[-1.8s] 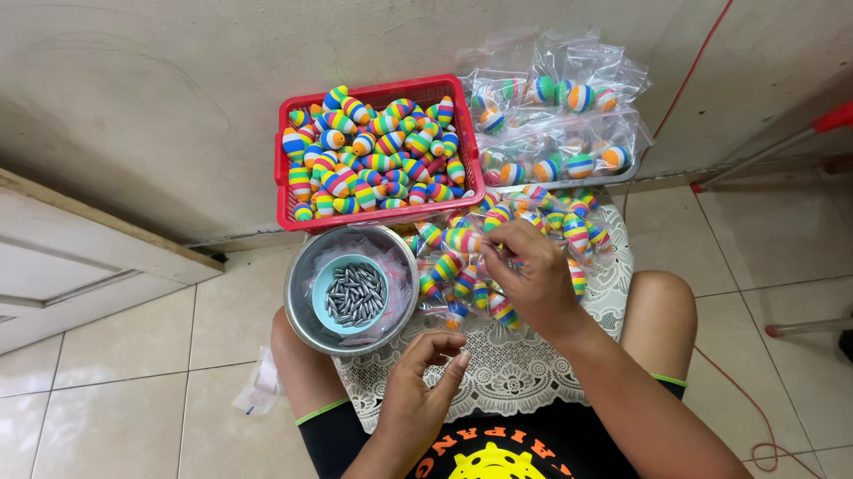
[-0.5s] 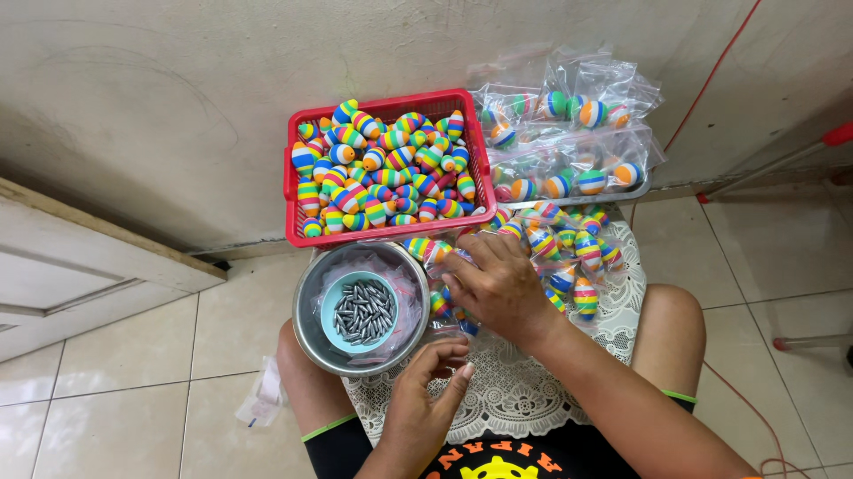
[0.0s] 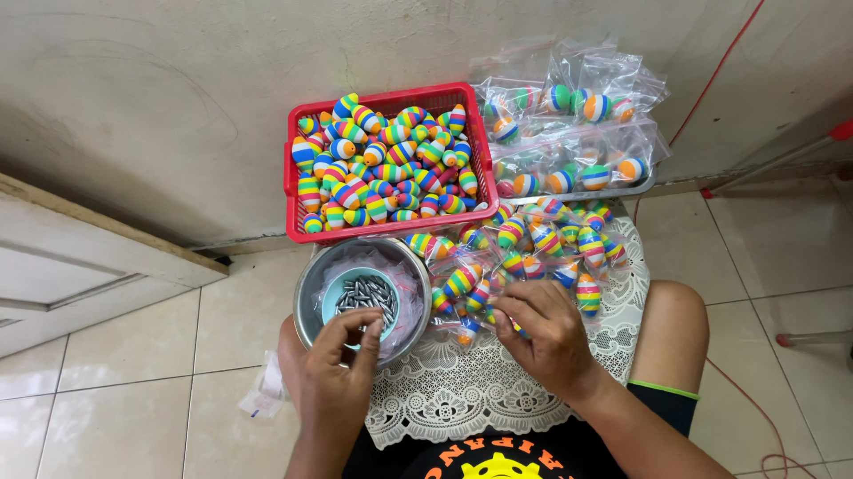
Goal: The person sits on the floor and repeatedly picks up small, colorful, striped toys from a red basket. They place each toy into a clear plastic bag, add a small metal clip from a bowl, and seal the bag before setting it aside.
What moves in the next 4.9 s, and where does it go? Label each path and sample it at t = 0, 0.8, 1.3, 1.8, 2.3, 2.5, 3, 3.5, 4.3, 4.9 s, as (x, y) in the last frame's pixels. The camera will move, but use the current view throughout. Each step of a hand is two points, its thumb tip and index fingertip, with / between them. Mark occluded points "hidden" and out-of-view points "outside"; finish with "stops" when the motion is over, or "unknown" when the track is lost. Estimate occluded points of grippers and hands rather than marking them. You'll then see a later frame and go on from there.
left hand: (377, 329)/(382, 321) (405, 302)/(400, 285) (401, 304)/(396, 286) (404, 313)/(400, 289) (372, 301)/(368, 295) (385, 354)/(390, 333) (297, 345)/(310, 327) (344, 345)/(335, 335) (393, 274)/(374, 265) (388, 275)/(378, 259)
right hand: (496, 313)/(493, 301) (503, 393)/(504, 389) stops

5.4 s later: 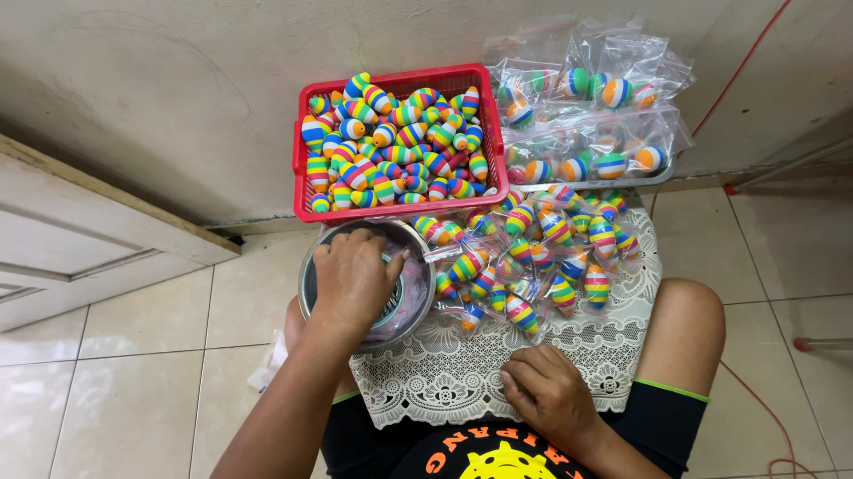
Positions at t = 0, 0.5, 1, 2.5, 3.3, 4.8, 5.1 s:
small clear zip bag: hidden (376, 247) (357, 249) (462, 336) (472, 331) (475, 321) (482, 354)
left hand: (404, 253)/(383, 249) (389, 242)/(376, 253) (363, 239)/(363, 232) (475, 354)/(459, 323) (467, 333)/(466, 332) (464, 335)/(434, 281) (510, 372)/(508, 329)
right hand: (501, 375)/(503, 369) (501, 375)/(503, 370) (501, 375)/(502, 372) (480, 345)/(471, 322) (496, 320)/(491, 320) (501, 315)/(507, 347) (490, 329)/(522, 360)

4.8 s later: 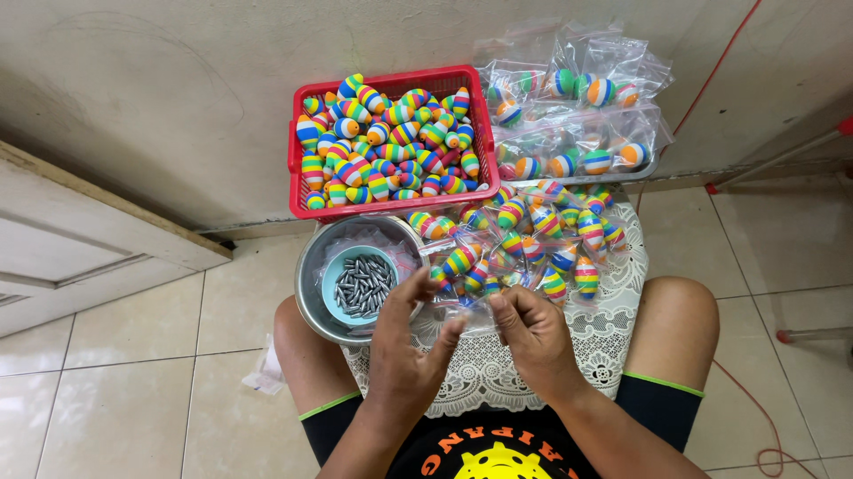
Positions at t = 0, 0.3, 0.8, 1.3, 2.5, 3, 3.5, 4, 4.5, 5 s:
small clear zip bag: (469, 309) (476, 341) (476, 335) (468, 377) (493, 325) (476, 324) (492, 325) (501, 327) (487, 330) (479, 326)
left hand: (459, 320)/(429, 270) (503, 356)/(501, 315) (492, 348)/(485, 321) (486, 393)/(491, 398) (472, 332)/(474, 338) (448, 317)/(460, 328) (515, 359)/(495, 290) (516, 348)/(510, 304) (505, 342)/(502, 309) (485, 343)/(487, 305)
right hand: (494, 303)/(500, 334) (483, 317)/(515, 347) (490, 362)/(489, 328) (482, 394)/(482, 381) (536, 330)/(521, 325) (506, 351)/(501, 335) (503, 328)/(503, 333) (514, 343)/(507, 340) (503, 359)/(487, 329) (491, 360)/(480, 335)

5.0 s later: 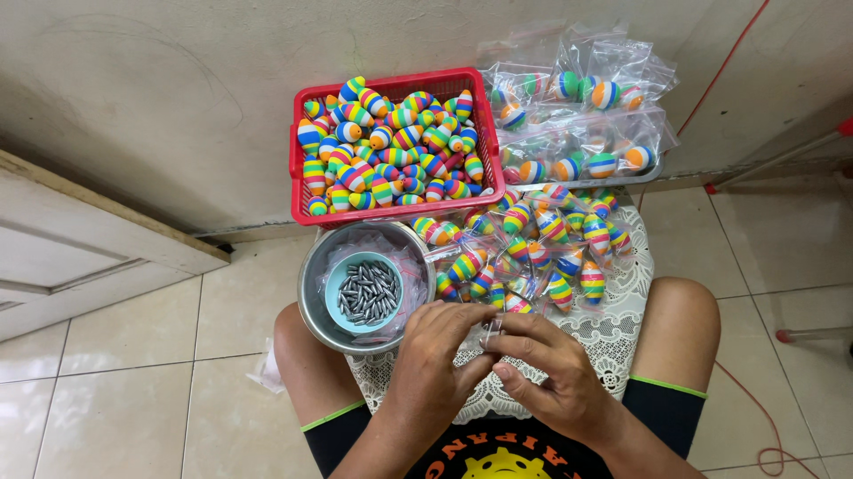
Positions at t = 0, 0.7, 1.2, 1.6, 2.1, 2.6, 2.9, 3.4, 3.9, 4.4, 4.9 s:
small clear zip bag: (485, 333) (446, 324) (443, 319) (443, 317) (425, 281) (455, 275) (465, 281) (477, 287) (478, 291) stops
rainbow striped toy: hidden hidden hidden (355, 164) (455, 177) (481, 257) (481, 271) (477, 284) (477, 292) (469, 290) (464, 292)
left hand: (492, 350)/(494, 311) (472, 340)/(456, 298) (471, 337)/(453, 295) (468, 334)/(453, 291) (459, 286)/(434, 248) (481, 285)/(458, 247) (489, 291)/(472, 252) (496, 295)/(484, 258) (500, 314)/(467, 252) (493, 306)/(476, 267) (485, 296)/(476, 286)
right hand: (498, 367)/(487, 342) (494, 244)/(485, 229) (350, 190)/(338, 171) (355, 171)/(349, 165) (448, 198)/(449, 164) (481, 278)/(500, 248) (490, 281)/(498, 263) (482, 301)/(492, 277) (503, 288)/(502, 286) (508, 295)/(498, 291) (503, 293)/(499, 302)

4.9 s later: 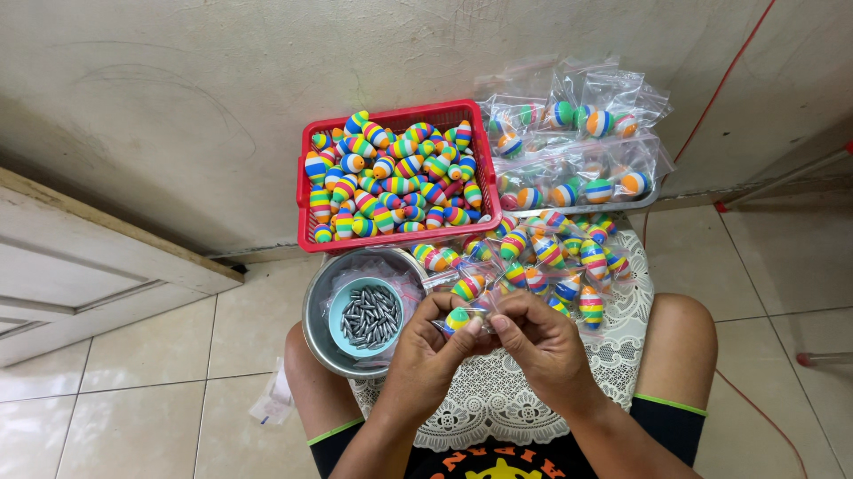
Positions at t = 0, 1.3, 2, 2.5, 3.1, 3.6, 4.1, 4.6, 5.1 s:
small clear zip bag: (471, 322) (477, 320) (480, 322) (480, 330) (480, 334) (476, 359) (473, 373) (465, 370) (484, 379)
rainbow striped toy: (458, 319) (461, 321) (473, 331) (476, 344) (477, 342) (475, 368) (472, 387) (460, 380) (483, 383)
left hand: (479, 323)/(470, 313) (478, 329)/(474, 312) (484, 322)/(475, 314) (475, 319)/(478, 313) (479, 323)/(478, 325) (477, 343)/(473, 347) (467, 359)/(463, 363) (449, 349)/(449, 359) (485, 373)/(482, 373)
right hand: (496, 321)/(492, 330) (502, 323)/(503, 326) (493, 324)/(491, 324) (499, 325)/(496, 329) (489, 329)/(486, 328) (482, 347)/(482, 353) (482, 369)/(484, 375) (492, 375)/(494, 381) (488, 382)/(488, 379)

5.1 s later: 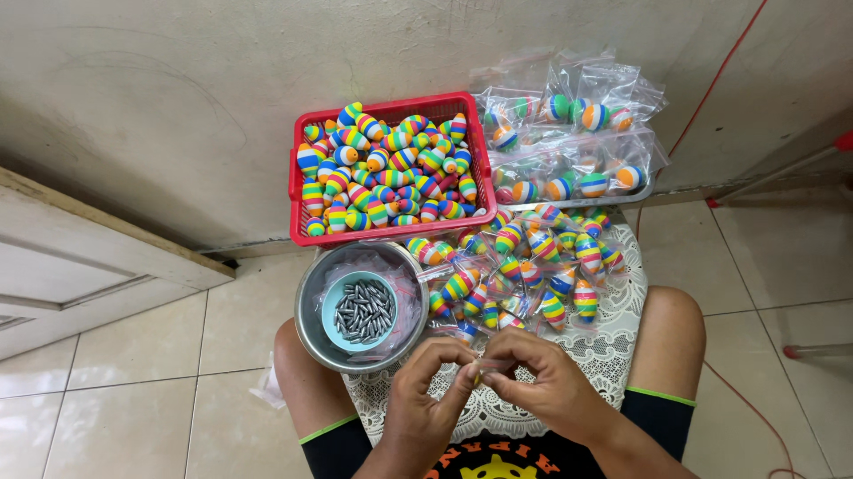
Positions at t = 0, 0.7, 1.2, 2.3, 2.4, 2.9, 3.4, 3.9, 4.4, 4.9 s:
small clear zip bag: (477, 373) (467, 263) hidden hidden hidden hidden hidden hidden hidden hidden
rainbow striped toy: (476, 377) (465, 270) hidden hidden hidden hidden hidden hidden hidden hidden
small clear zip bag: hidden hidden hidden hidden hidden (387, 269) (370, 262) (381, 304) (454, 350) (440, 345)
left hand: (477, 366)/(475, 367) (378, 341)/(378, 336) (360, 321)/(352, 316) (404, 303)/(400, 283) (400, 303)/(399, 284) (396, 277)/(387, 276) (358, 266)/(358, 273) (373, 289)/(375, 285) (459, 342)/(449, 344) (418, 323)/(410, 307)
right hand: (480, 376)/(481, 373) (459, 257)/(457, 250) (456, 284)/(466, 263) (501, 372)/(501, 363) (502, 371)/(501, 362) (502, 371)/(502, 363) (502, 370)/(501, 362) (502, 370)/(502, 362) (454, 346)/(453, 351) (468, 336)/(462, 352)

